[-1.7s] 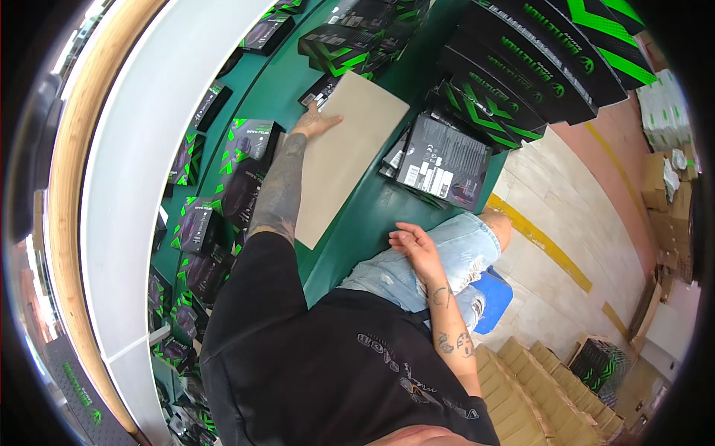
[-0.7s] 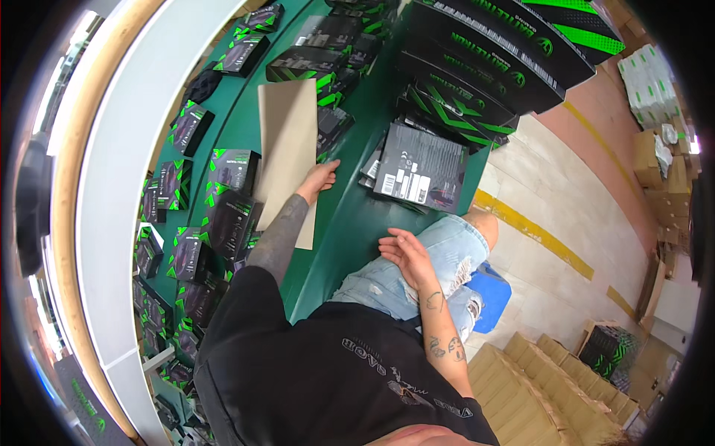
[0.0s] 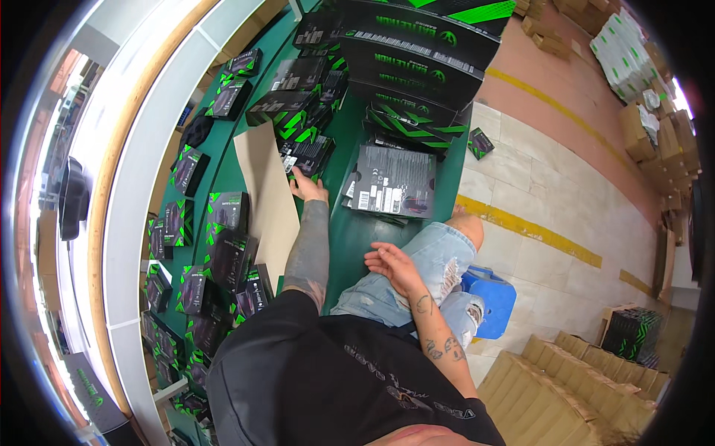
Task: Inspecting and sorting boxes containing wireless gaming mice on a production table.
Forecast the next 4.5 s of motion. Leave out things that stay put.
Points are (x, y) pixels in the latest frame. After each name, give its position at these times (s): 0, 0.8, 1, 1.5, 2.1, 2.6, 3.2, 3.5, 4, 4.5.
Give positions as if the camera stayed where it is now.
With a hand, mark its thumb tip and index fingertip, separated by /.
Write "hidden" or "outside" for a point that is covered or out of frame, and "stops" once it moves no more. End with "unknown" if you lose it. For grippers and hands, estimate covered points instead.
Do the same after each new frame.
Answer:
black-green gaming mouse box: (309, 154) (393, 300) (415, 295) (446, 302) (400, 266) (233, 223) stops
black-green gaming mouse box: hidden (275, 132) (275, 132) (275, 132) (275, 132) (275, 132) (257, 139) (260, 127) (454, 297) (453, 299)
left hand: (294, 165)/(295, 172) (358, 229)/(370, 223) (413, 242)/(421, 228) (432, 231)/(442, 246) (391, 217)/(393, 217) (283, 155)/(292, 165) (247, 152)/(255, 151) (256, 172)/(254, 156) (414, 263)/(441, 250) (424, 236)/(427, 244)

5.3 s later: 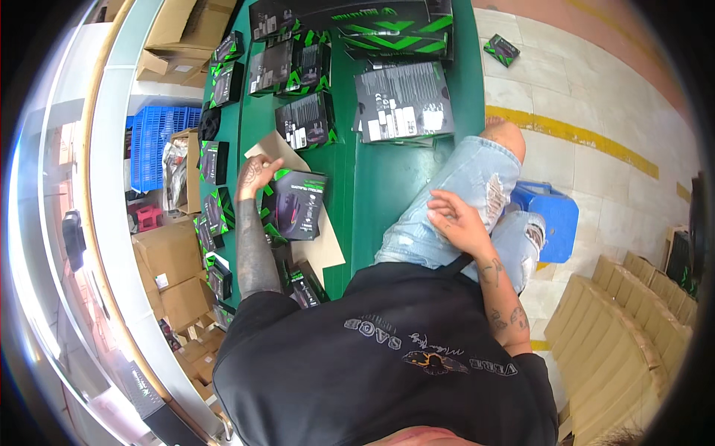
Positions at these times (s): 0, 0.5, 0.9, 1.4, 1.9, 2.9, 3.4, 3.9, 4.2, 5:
black-green gaming mouse box: (294, 204) (261, 232) stops
black-green gaming mouse box: (306, 120) (307, 111) (255, 122) (484, 201) (474, 215) (287, 201) (294, 186) stops
black-green gaming mouse box: (270, 67) (270, 67) (270, 67) (270, 67) (270, 67) (270, 67) (264, 95) (276, 115) (435, 206) (485, 216)
left hand: (286, 157)/(277, 162) (295, 122)/(285, 136) (286, 151)/(279, 133) (450, 175)/(460, 152) (478, 172)/(481, 158) (278, 166)/(275, 156) (270, 105)/(280, 111) (279, 153)/(278, 137) (374, 186)/(397, 187) (412, 117)/(427, 156)
right hand: (433, 216)/(433, 192) (442, 210)/(442, 196) (440, 210)/(434, 194) (521, 226)/(499, 191) (520, 216)/(492, 206) (410, 237)/(405, 215) (419, 227)/(417, 212) (421, 220)/(415, 210) (502, 202)/(457, 189) (524, 226)/(494, 207)

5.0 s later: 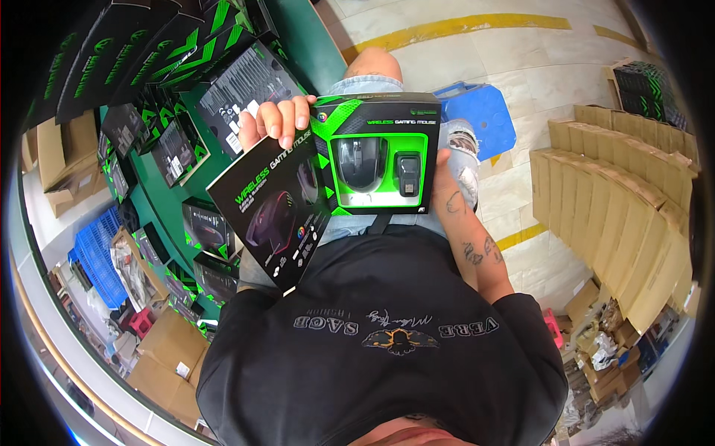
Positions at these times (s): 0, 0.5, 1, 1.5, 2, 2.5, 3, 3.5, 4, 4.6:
black-green gaming mouse box: (377, 154) (372, 145) (348, 140) (374, 142) (361, 133) (360, 120) (220, 235) (169, 255) stops
black-green gaming mouse box: (178, 152) (178, 152) (178, 152) (178, 152) (178, 152) (178, 152) (178, 152) (192, 168) (155, 207) (371, 169)
small white paper scrap: (361, 200) (361, 200) (361, 200) (358, 190) (534, 94) hidden hidden hidden hidden hidden
left hand: (240, 111)/(272, 137) (245, 119)/(277, 131) (223, 125)/(267, 151) (273, 142)/(308, 160) (266, 119)/(306, 145) (368, 128)/(308, 92) (206, 249)/(186, 216) (197, 180)/(202, 181) (180, 214)/(177, 206) (330, 151)/(323, 119)
right hand: (435, 136)/(397, 135) (443, 136)/(398, 131) (413, 162)/(414, 139) (368, 214)/(373, 192) (548, 153)/(543, 140) (438, 119)/(414, 113) (337, 235)/(320, 207) (332, 196)/(327, 183) (330, 191)/(323, 182) (416, 125)/(386, 104)

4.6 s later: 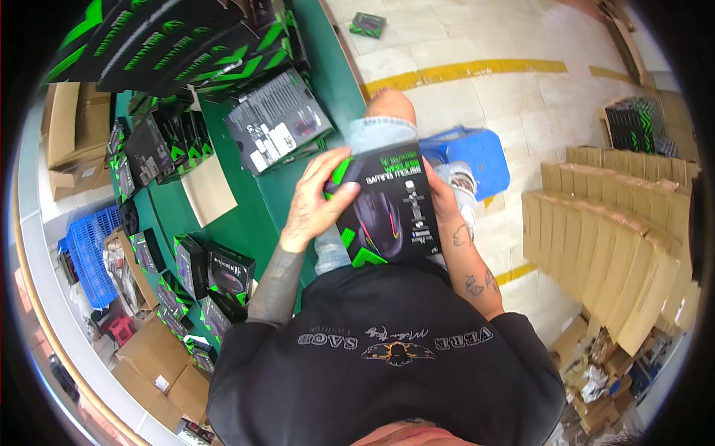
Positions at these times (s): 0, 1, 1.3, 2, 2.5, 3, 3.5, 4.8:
black-green gaming mouse box: (387, 207) (397, 197) (304, 211) (241, 243) stops
stack of gaming mouse boxes: (156, 147) (156, 147) (157, 154) (158, 169) (163, 165) (182, 181) (181, 201) (251, 105)
left hand: (354, 187)/(350, 157) (344, 160)/(347, 148) (271, 222)/(267, 184) (166, 170)/(182, 157) (177, 175)/(193, 179) (144, 210)/(161, 204) (174, 224)/(185, 209) (178, 162)/(182, 161)
right hand: (431, 170)/(404, 149) (445, 170)/(419, 158) (425, 173)/(401, 170) (404, 167)/(391, 170) (281, 217)/(277, 209) (192, 188)/(225, 158) (192, 196)/(210, 155) (350, 97)/(307, 111)

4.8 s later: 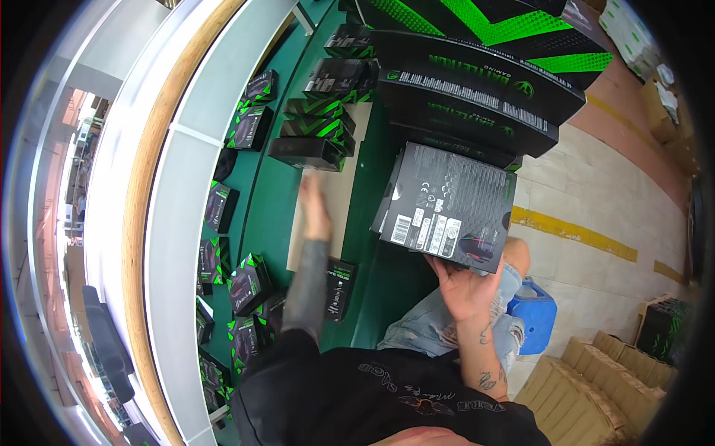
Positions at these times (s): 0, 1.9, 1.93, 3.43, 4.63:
stack of gaming mouse boxes: (449, 207) (471, 221) stops
black-green gaming mouse box: (307, 153) (522, 328) (523, 335) (410, 313) hidden
black-green gaming mouse box: (318, 130) (318, 130) (318, 130) (318, 130) (336, 279)
left hand: (322, 173)/(317, 169) (492, 338)/(502, 304) (490, 348)/(502, 312) (440, 309)/(443, 282) (289, 254)/(288, 223)
right hand: (509, 251)/(468, 230) (538, 384)/(542, 336) (532, 382)/(535, 341) (456, 351)/(450, 330) (442, 324)/(436, 308)

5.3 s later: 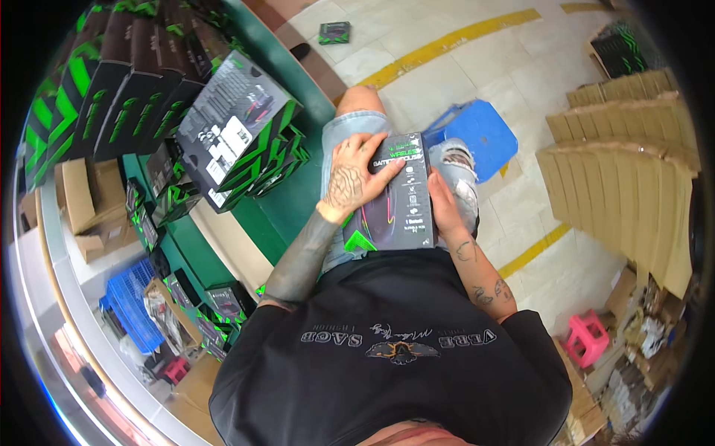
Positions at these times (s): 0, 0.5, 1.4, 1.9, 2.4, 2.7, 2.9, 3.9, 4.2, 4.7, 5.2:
black-green gaming mouse box: (389, 193) (390, 183) (202, 276) (202, 276) (202, 276) (202, 276) (202, 276) (202, 276) (202, 276) hidden hidden
black-green gaming mouse box: (177, 203) (177, 203) (177, 203) (177, 203) (193, 213) (200, 245) (242, 266) (260, 257) (271, 262) (256, 260) (258, 260)
left hand: (394, 164)/(382, 136) (347, 163)/(349, 147) (186, 212)/(179, 215) (205, 205)/(212, 178) (177, 208)/(176, 240) (200, 268)/(190, 260) (247, 297)/(238, 284) (207, 299)/(222, 282) (233, 255)/(234, 251) (189, 306)/(220, 295) (189, 304)/(220, 298)
right hand: (432, 176)/(413, 166) (449, 198)/(421, 165) (345, 145)/(354, 101) (266, 165)/(271, 101) (322, 217)/(319, 202) (276, 238)/(284, 236) (252, 210)/(253, 241) (283, 200)/(280, 225) (280, 212)/(282, 233) (279, 200)/(275, 225) (288, 203)/(281, 228)

